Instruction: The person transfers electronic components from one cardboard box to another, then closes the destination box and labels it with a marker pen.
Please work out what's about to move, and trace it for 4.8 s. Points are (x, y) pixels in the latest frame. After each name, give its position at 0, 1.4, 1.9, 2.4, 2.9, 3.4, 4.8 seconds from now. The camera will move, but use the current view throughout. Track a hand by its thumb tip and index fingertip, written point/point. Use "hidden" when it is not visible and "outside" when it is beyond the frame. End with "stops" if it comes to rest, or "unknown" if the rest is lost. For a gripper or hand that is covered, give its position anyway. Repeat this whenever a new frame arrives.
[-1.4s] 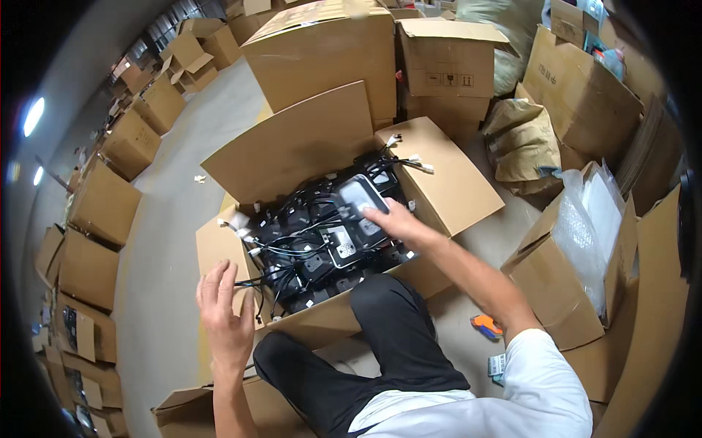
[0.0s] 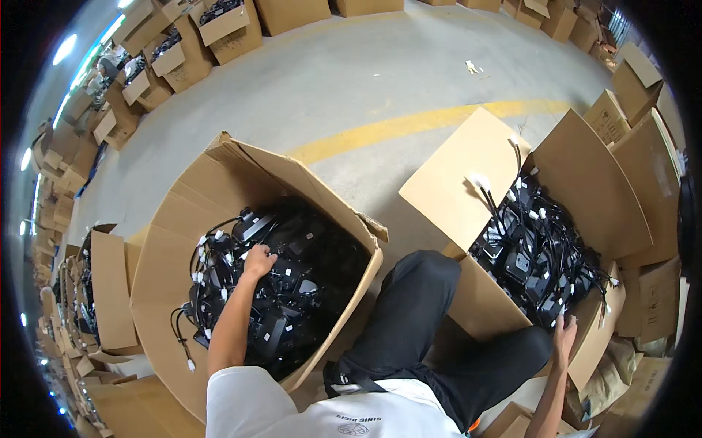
black display unit with cables: hidden hidden (246, 201) (272, 245) (361, 210) (422, 280) (562, 300)
black display unit with cables: hidden hidden hidden (420, 231) (596, 243) (458, 309) (553, 307)
left hand: (275, 258)/(268, 254) (259, 225)/(250, 226) (219, 205)/(227, 212) (218, 260)/(243, 220) (331, 208)/(331, 183) (432, 238)/(441, 240) (469, 319)/(471, 310)
right hand: (562, 315)/(563, 317) (550, 315)/(549, 317) (560, 319)/(558, 321) (478, 252)/(428, 226) (593, 263)/(594, 229) (484, 345)/(503, 293) (580, 333)/(573, 315)

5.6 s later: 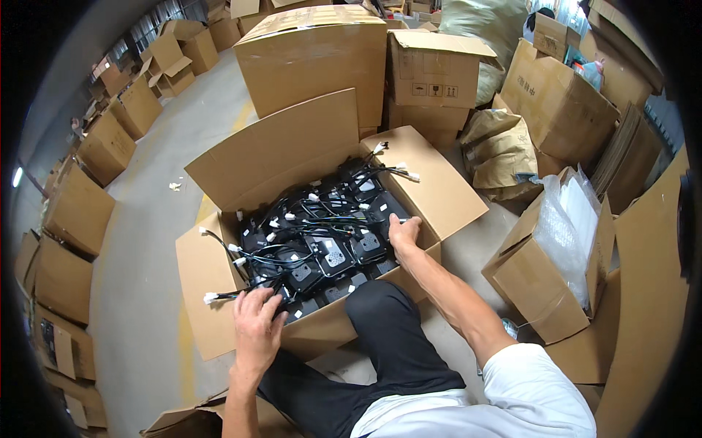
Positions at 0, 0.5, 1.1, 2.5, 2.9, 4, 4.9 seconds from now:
left hand: (283, 317)/(278, 298) (297, 329)/(291, 312) (299, 327)/(294, 310) outside (295, 434)/(284, 429) (280, 431)/(269, 421) outside/(239, 434)
right hand: (391, 215)/(411, 219) (399, 215)/(397, 225) (399, 215)/(406, 225) (383, 230)/(374, 212) (381, 231)/(373, 215) (367, 254)/(370, 243) (359, 254)/(366, 246)

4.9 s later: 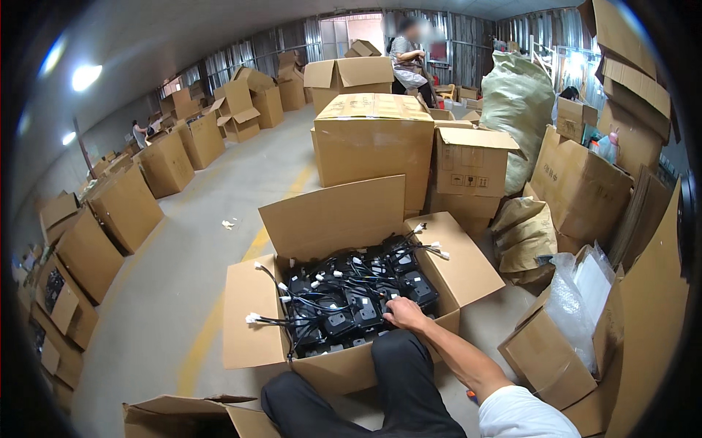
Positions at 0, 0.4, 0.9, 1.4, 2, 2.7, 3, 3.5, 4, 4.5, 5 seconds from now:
black display unit with cables: hidden hidden hidden (167, 399) (327, 328) (347, 285) (295, 298) (339, 307) (306, 305) (325, 297) (318, 272)
black display unit with cables: hidden hidden hidden (200, 413) (268, 371) (366, 296) (366, 283) (332, 266) (300, 278) (321, 277) (313, 256)
left hand: outside outside outside (159, 405)/(169, 402) (303, 335)/(306, 325) (349, 321)/(349, 288) (269, 294)/(272, 281) (316, 315)/(311, 294) (281, 308)/(254, 280) (307, 293)/(274, 264) (317, 293)/(269, 258)
right hand: (384, 315)/(391, 310) (382, 318)/(389, 313) (383, 317)/(389, 312) (297, 345)/(290, 334) (350, 311)/(315, 320) (370, 278)/(343, 277) (386, 271)/(360, 268) (346, 300)/(343, 288) (353, 328)/(333, 294) (358, 265)/(355, 256) (353, 286)/(346, 221)

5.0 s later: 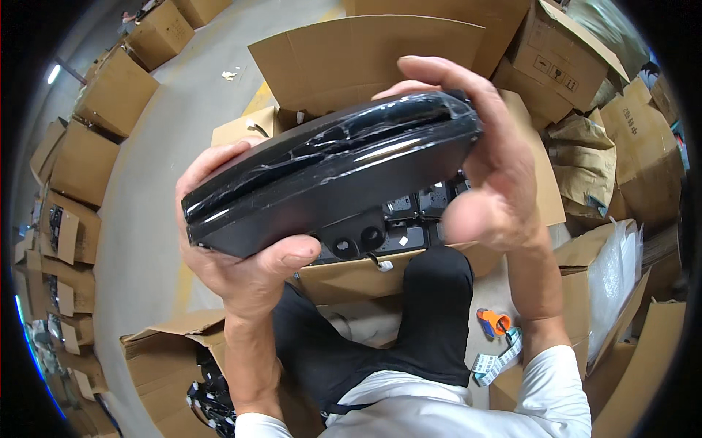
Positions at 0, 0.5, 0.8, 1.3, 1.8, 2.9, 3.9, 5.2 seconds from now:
black display unit with cables: (335, 188) (410, 116) (394, 222) (381, 233) (380, 233) (380, 231) (380, 231) hidden
black display unit with cables: (324, 140) (434, 85) hidden hidden hidden hidden hidden hidden
cardboard box with white label: (378, 197) (378, 197) (378, 197) (378, 197) (378, 197) (378, 197) (383, 185) (394, 215)
left hand: (328, 246)/(223, 141) (238, 198)/(216, 175) (287, 274)/(283, 270) (306, 235)/(276, 206) (296, 214)/(294, 221) (300, 178)/(292, 156) (220, 232)/(206, 235) (346, 254)/(328, 237)
right hand: (430, 252)/(414, 60) (475, 129)/(485, 41) (406, 207)/(413, 195) (419, 221)/(426, 219) (415, 215)/(419, 214) (412, 212)/(416, 213) (449, 196)/(468, 172) (492, 241)/(509, 191)

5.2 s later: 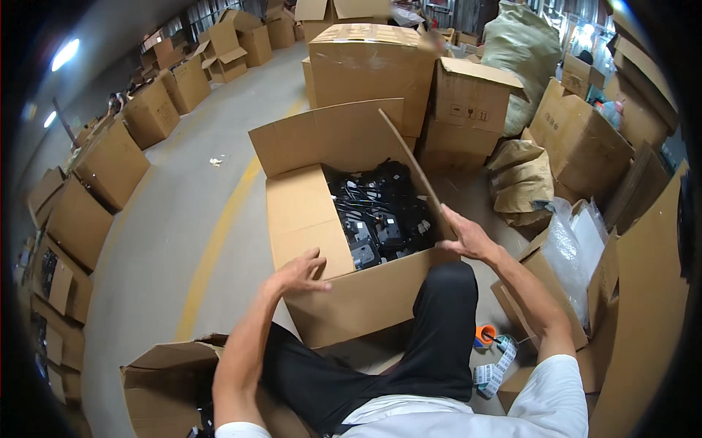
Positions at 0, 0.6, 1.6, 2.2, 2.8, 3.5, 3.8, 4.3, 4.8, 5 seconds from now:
cardboard box with white label: (356, 230) (359, 227) (351, 212) (345, 205) (359, 218) stops
left hand: (330, 280)/(315, 272) (290, 302)/(305, 283) (286, 263)/(278, 252) (303, 129)/(286, 117) (346, 186)/(335, 177) (328, 194)/(319, 184) (313, 218)/(301, 202) (333, 227)/(314, 211) (340, 229)/(319, 213) (348, 229)/(327, 213)
right hand: (439, 247)/(443, 209) (456, 259)/(443, 242) (431, 230)/(435, 211) (402, 219)/(417, 200) (414, 219)/(432, 201) (406, 215)/(423, 205) (415, 230)/(422, 222) (479, 342)/(481, 343) (485, 348)/(488, 345) (504, 373)/(509, 371)

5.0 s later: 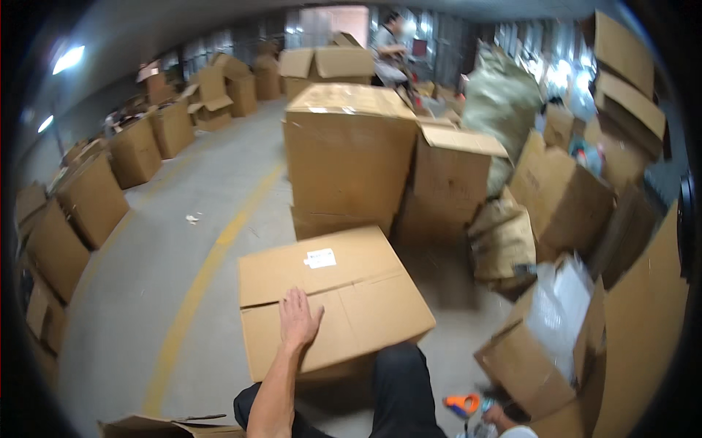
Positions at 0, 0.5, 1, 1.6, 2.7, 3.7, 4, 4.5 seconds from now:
black marker pen: hidden (464, 432) (459, 421) (380, 302) (283, 310) (429, 288) (435, 292) (409, 249)
black marker cap: hidden hidden hidden hidden (272, 302) (249, 293) (243, 291) (250, 300)
left hand: (322, 308)/(299, 290) (302, 299)/(287, 281) (305, 309)/(288, 290) (304, 291)/(300, 285) (261, 293)/(276, 296) (264, 284)/(260, 286) (249, 290)/(245, 296) (255, 300)/(251, 309)
right hand: (487, 425)/(492, 422) (473, 437)/outside (459, 428)/(461, 426) (385, 289)/(386, 295) (283, 312)/(280, 311) (428, 288)/(431, 277) (432, 297)/(434, 290) (410, 270)/(408, 250)

